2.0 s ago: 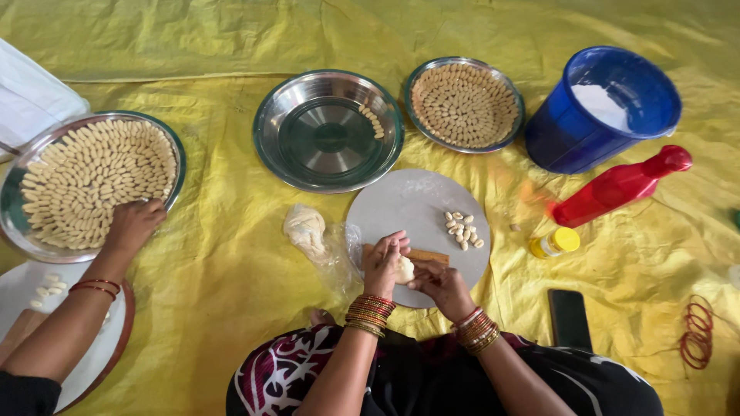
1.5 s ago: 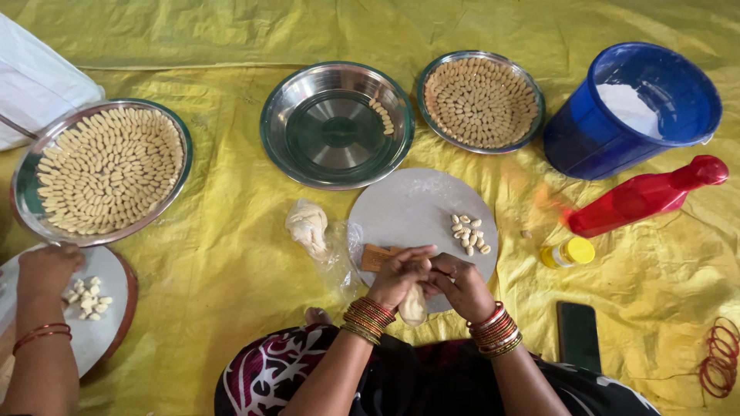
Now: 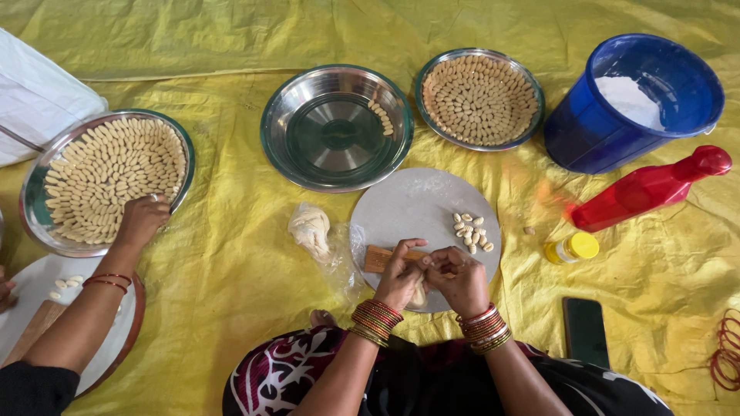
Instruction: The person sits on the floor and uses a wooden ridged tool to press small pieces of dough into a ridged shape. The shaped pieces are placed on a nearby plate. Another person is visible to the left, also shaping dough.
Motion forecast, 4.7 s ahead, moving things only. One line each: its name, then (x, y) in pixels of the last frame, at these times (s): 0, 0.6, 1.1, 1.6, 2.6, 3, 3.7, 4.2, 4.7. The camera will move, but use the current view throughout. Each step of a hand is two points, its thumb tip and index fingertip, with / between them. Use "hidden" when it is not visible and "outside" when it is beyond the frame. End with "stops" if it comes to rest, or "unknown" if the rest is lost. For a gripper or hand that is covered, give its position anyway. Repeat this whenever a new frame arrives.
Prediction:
hand-sized lump of dough: (416, 291) (406, 292) (411, 299) (407, 296) (396, 274) (411, 279) (405, 283) stops
left hand: (429, 259)/(428, 244) (401, 244)/(396, 234) (425, 253)/(414, 230) (423, 267)/(420, 241) (390, 243)/(405, 236) (415, 258)/(423, 255) (415, 254)/(409, 270) (417, 257)/(410, 269) (420, 261)/(415, 269)
right hand: (428, 268)/(432, 260) (425, 283)/(412, 265) (427, 282)/(422, 273) (453, 251)/(452, 245) (415, 283)/(411, 278) (431, 268)/(424, 261) (439, 262)/(427, 252) (443, 254)/(437, 253) (442, 252)/(434, 259)

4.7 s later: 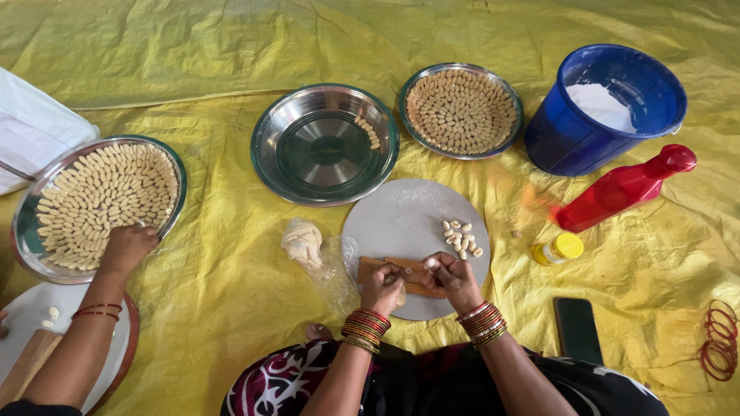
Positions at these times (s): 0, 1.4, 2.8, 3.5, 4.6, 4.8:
small dough piece: (431, 263) (430, 264) (420, 268) (417, 275) (446, 252) (446, 253)
left hand: (410, 271)/(406, 279) (407, 271)/(403, 280) (404, 267)/(402, 278) (410, 272)/(408, 278) (383, 271)/(385, 274) (385, 273)/(387, 275)
right hand: (430, 261)/(423, 268) (433, 270)/(424, 258) (422, 271)/(418, 259) (417, 278)/(415, 271) (447, 253)/(444, 247) (453, 247)/(445, 246)

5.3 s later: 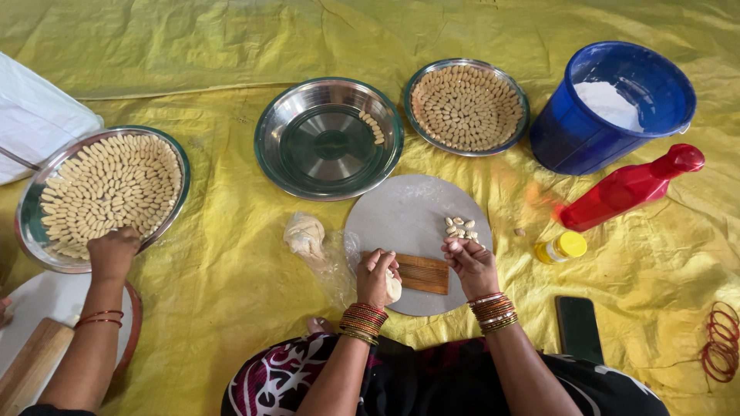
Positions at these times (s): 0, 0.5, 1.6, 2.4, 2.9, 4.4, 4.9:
hand-sized lump of dough: (393, 288) (394, 288) (366, 283) (388, 305) (385, 304) (376, 301) (377, 301)
ridged wooden paddle: (408, 270) (408, 270) (400, 270) (401, 288) (394, 288) (404, 284) (407, 286)
small dough piece: (452, 244) (452, 244) (437, 263) (434, 280) (431, 278) (438, 276) (446, 276)
left hand: (392, 252)/(392, 266) (398, 253)/(397, 264) (377, 257)/(372, 247) (396, 275)/(387, 277) (392, 274)/(382, 278) (386, 272)/(374, 271) (384, 270)/(373, 273)
right hand: (457, 244)/(450, 243) (452, 245)/(444, 244) (438, 262)/(434, 263) (434, 280)/(432, 275) (431, 278)/(433, 275) (446, 278)/(447, 277) (455, 280)/(451, 276)

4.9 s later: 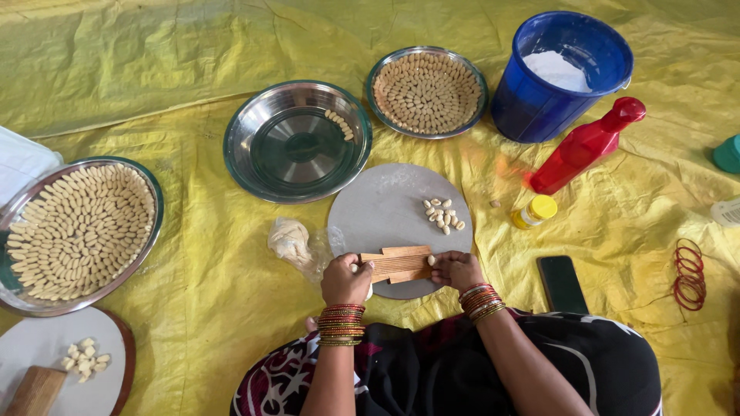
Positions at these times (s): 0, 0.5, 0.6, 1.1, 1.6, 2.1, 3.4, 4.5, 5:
hand-sized lump of dough: (369, 292) (368, 293) (368, 293) (358, 289) (377, 285) (386, 277) (396, 274) (368, 276) (367, 274)
ridged wooden paddle: (394, 267) (389, 268) (389, 268) (386, 268) (403, 247) stops
small dough piece: (431, 260) (433, 264) (431, 263) (442, 260) (463, 220) (462, 221) (460, 223) hidden hidden
left hand: (371, 261)/(361, 267) (370, 262)/(362, 266) (370, 263)/(361, 267) (361, 263)/(351, 263) (378, 259)/(374, 254) (381, 248)/(386, 250) (395, 243)/(401, 267) (369, 239)/(366, 251) (380, 256)/(370, 248)
right hand: (441, 262)/(437, 259) (439, 253)/(437, 261) (433, 260)/(436, 262) (448, 255)/(443, 253) (463, 217)/(465, 215) (472, 219)/(468, 216) (405, 253)/(399, 248) (436, 230)/(429, 225) (437, 228)/(430, 225)

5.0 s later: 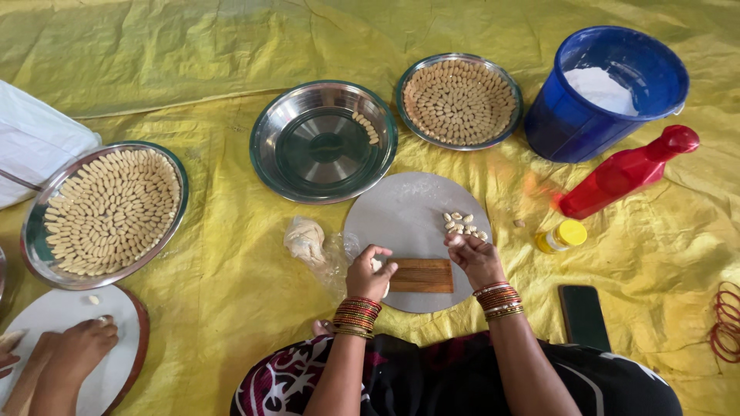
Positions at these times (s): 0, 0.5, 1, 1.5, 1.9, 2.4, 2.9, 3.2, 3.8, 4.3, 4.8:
hand-sized lump of dough: (382, 281) (375, 276) (368, 272) (362, 268) (377, 270) stops
ridged wooden paddle: (415, 274) (390, 303) (380, 315) (382, 307) (380, 299) (373, 286) (382, 285) (388, 288) (396, 293) (402, 294) (393, 303)
small dough piece: (452, 239) (453, 249) (453, 258) (454, 267) (451, 262) (437, 268) (428, 271) (431, 269) (439, 270) (444, 269) (445, 270)
left hand: (396, 264)/(387, 254) (367, 278)/(359, 261) (371, 279)/(361, 271) (383, 268)/(367, 268) (395, 270)/(379, 265) stops
right hand: (458, 241)/(451, 236) (449, 266)/(445, 262) (449, 274)/(442, 270) (453, 266)/(445, 268) (454, 262)/(451, 262) (438, 269)/(436, 266) (429, 269)/(429, 266) (433, 269)/(436, 265) (446, 269)/(446, 267) (452, 271)/(452, 269) (435, 275)/(443, 265)

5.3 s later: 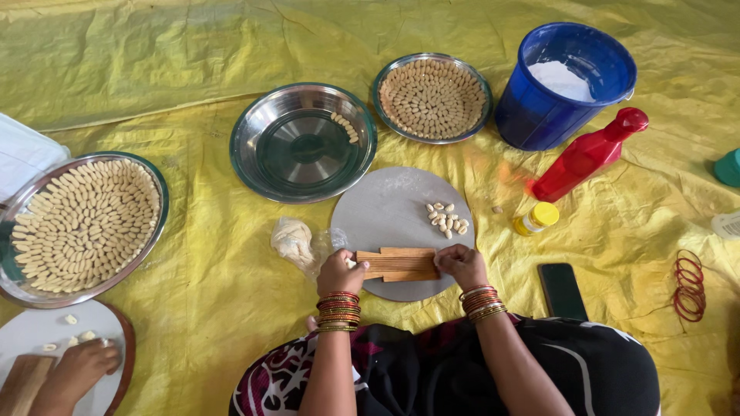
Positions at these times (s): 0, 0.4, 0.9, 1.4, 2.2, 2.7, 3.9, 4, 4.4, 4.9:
hand-sized lump of dough: (350, 265) (348, 266) (391, 268) (397, 278) (393, 276) (377, 278) (349, 265) (350, 266) (347, 265) (371, 292)
ridged wooden paddle: (393, 265) (399, 264) (406, 251) (416, 233) (416, 233) (416, 233) (407, 246) (402, 250) (401, 259) (415, 301)
small dough piece: (448, 243) (462, 232) hidden hidden hidden hidden hidden hidden hidden hidden
small dough piece: hidden hidden hidden hidden (440, 233) (442, 233) (434, 241) (422, 253) (421, 254) (430, 262)
left hand: (367, 264)/(356, 265) (359, 266)/(349, 261) (381, 238)/(391, 238) (402, 249)/(413, 257) (398, 260)/(396, 231) (376, 240)/(377, 262) (354, 259)/(339, 252) (355, 261)/(339, 254) (360, 262)/(348, 263) (380, 266)/(369, 279)
right hand: (440, 259)/(441, 256) (471, 237)/(466, 230) (398, 276)/(392, 253) (408, 266)/(402, 260) (442, 236)/(443, 227) (446, 238)/(442, 227) (437, 241)/(429, 241) (422, 253)/(419, 253) (422, 256)/(418, 249) (433, 261)/(430, 255)

